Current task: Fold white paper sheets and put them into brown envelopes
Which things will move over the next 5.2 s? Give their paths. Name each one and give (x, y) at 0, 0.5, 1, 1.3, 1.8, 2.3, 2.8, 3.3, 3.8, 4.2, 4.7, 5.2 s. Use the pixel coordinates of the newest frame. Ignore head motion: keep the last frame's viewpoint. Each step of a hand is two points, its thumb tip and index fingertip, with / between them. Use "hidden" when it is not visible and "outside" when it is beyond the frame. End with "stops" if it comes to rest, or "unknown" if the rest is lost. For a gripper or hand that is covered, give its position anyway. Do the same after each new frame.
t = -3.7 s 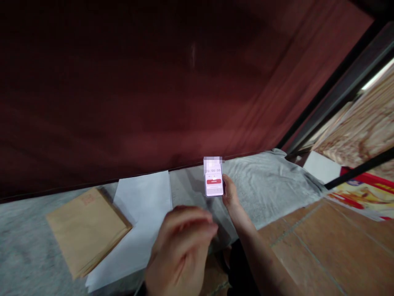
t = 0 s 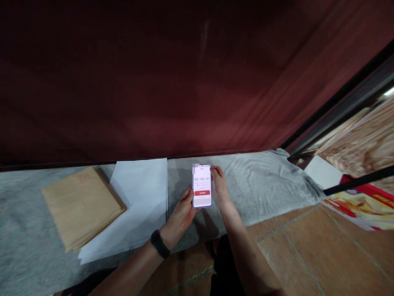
smartphone in purple case: (202, 186) (200, 184) (200, 183) (202, 183) (202, 183) (218, 179) (232, 179) (247, 180) stops
white paper sheet: (142, 198) (142, 198) (142, 198) (142, 198) (142, 198) (142, 198) (142, 198) (142, 198) (142, 198) (145, 194) (184, 198) (208, 190)
left hand: (197, 188)/(200, 187) (195, 187)/(198, 184) (195, 187)/(198, 184) (197, 187)/(200, 185) (199, 187)/(201, 184) (189, 186)/(187, 189) (183, 191)/(183, 193) (167, 197)/(160, 186) (167, 197)/(159, 193) (161, 194)/(158, 200) (200, 204)/(198, 209) (171, 192)/(172, 182)
right hand: (211, 169)/(210, 170) (212, 169)/(208, 171) (209, 176)/(204, 182) (211, 177)/(206, 182) (210, 179)/(207, 182) (224, 174)/(222, 178) (237, 174)/(236, 178) (250, 174)/(249, 179) (251, 170)/(250, 180) (234, 173)/(229, 172) (191, 186)/(193, 188) (221, 178)/(217, 177)

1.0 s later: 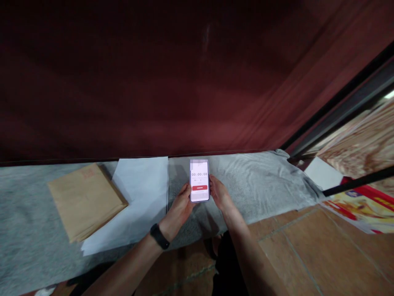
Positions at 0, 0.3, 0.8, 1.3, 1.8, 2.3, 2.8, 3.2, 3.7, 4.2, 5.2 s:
smartphone in purple case: (199, 181) (201, 181) (202, 181) (218, 178) (231, 177) (246, 180) stops
white paper sheet: (143, 195) (143, 195) (143, 195) (143, 195) (143, 195) (143, 195) (143, 195) (146, 191) (184, 196) (207, 188) (203, 191)
left hand: (195, 184)/(198, 181) (197, 185)/(199, 182) (199, 184)/(201, 182) (189, 184)/(187, 186) (183, 188)/(183, 190) (168, 194)/(160, 183) (167, 194)/(159, 190) (162, 191)/(159, 197) (199, 201)/(197, 206) (172, 189)/(173, 180) (171, 193)/(177, 180)
right hand: (209, 174)/(204, 180) (210, 175)/(206, 180) (209, 177)/(207, 180) (224, 173)/(222, 177) (236, 173)/(236, 177) (249, 174)/(248, 178) (250, 170)/(249, 180) (233, 172)/(229, 171) (191, 183)/(192, 186) (220, 177)/(217, 176) (215, 180)/(215, 175)

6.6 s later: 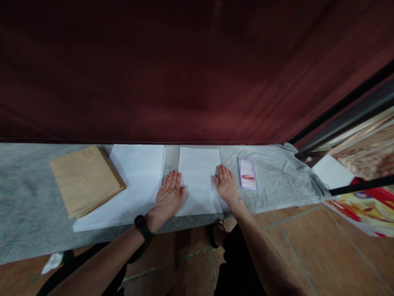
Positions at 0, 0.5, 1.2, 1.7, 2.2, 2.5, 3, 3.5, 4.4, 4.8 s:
white paper sheet: (199, 180) (200, 179) (202, 179) (199, 175) (196, 181) (195, 179) (195, 174) (195, 172) stops
left hand: (184, 188)/(181, 174) (193, 174)/(192, 163) (185, 215)/(197, 199) (184, 201)/(183, 204) (177, 203)/(178, 204) (178, 188)/(173, 193) (177, 177)/(173, 185) (175, 174)/(173, 177) (175, 170)/(175, 173) (175, 170)/(174, 172)
right hand: (214, 177)/(217, 167) (203, 174)/(204, 164) (227, 203)/(216, 186) (224, 201)/(215, 192) (221, 193)/(221, 198) (218, 183)/(221, 190) (217, 178)/(217, 182) (215, 173)/(216, 176) (215, 168)/(218, 170) (209, 167)/(212, 162)

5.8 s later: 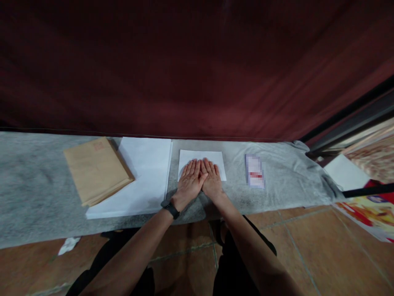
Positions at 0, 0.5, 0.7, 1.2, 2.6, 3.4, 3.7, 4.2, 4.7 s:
left hand: (204, 175)/(199, 163) (194, 176)/(188, 163) (192, 176)/(187, 163) (198, 180)/(198, 167) (192, 181)/(189, 168) (198, 169)/(197, 158) stops
right hand: (201, 174)/(201, 163) (216, 172)/(219, 162) (220, 172)/(224, 163) (200, 182)/(202, 170) (207, 180)/(212, 168) (202, 167)/(203, 158) (207, 165)/(210, 156) (209, 164)/(211, 155) (204, 166)/(204, 157)

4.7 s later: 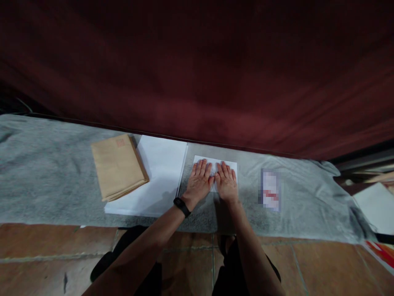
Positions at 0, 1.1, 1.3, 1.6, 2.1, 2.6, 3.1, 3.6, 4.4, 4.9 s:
white paper sheet: (215, 174) (216, 174) (216, 174) (215, 175) (216, 175) (216, 175) (222, 166) (218, 156) (218, 166) (219, 175)
left hand: (212, 178)/(211, 164) (213, 179)/(218, 170) (215, 180)/(218, 170) (215, 179)/(217, 167) (206, 171)/(203, 158) (205, 170)/(200, 158) (212, 170)/(208, 155) (212, 164)/(210, 160) (210, 164)/(206, 166) (212, 169)/(209, 168)
right hand: (217, 176)/(218, 165) (220, 175)/(223, 164) (221, 175)/(224, 165) (216, 174)/(216, 165) (224, 175)/(230, 165) (233, 177)/(238, 171) (240, 170)/(239, 171) (236, 168)/(236, 166) (254, 162)/(245, 161) (235, 172)/(231, 168)

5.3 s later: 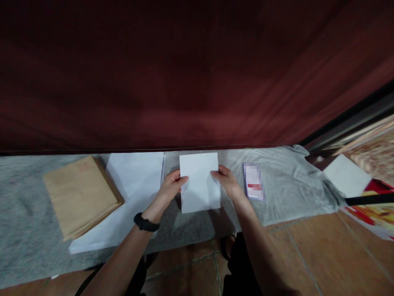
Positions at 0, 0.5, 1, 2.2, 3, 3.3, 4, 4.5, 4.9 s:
white paper sheet: (200, 182) (197, 163) (198, 185) stops
left hand: (191, 178)/(190, 176) (185, 178)/(190, 174) (208, 199)/(208, 194) (192, 193)/(189, 177) (194, 206)/(202, 194) (203, 203)/(203, 189) (198, 192)/(197, 177) (187, 185)/(183, 171) (200, 198)/(201, 182)
right hand: (211, 173)/(212, 173) (225, 159)/(210, 163) (219, 183)/(216, 181) (211, 183)/(215, 171) (221, 182)/(222, 173) (201, 186)/(198, 177) (203, 183)/(204, 171) (212, 182)/(215, 170) (205, 189)/(205, 176)

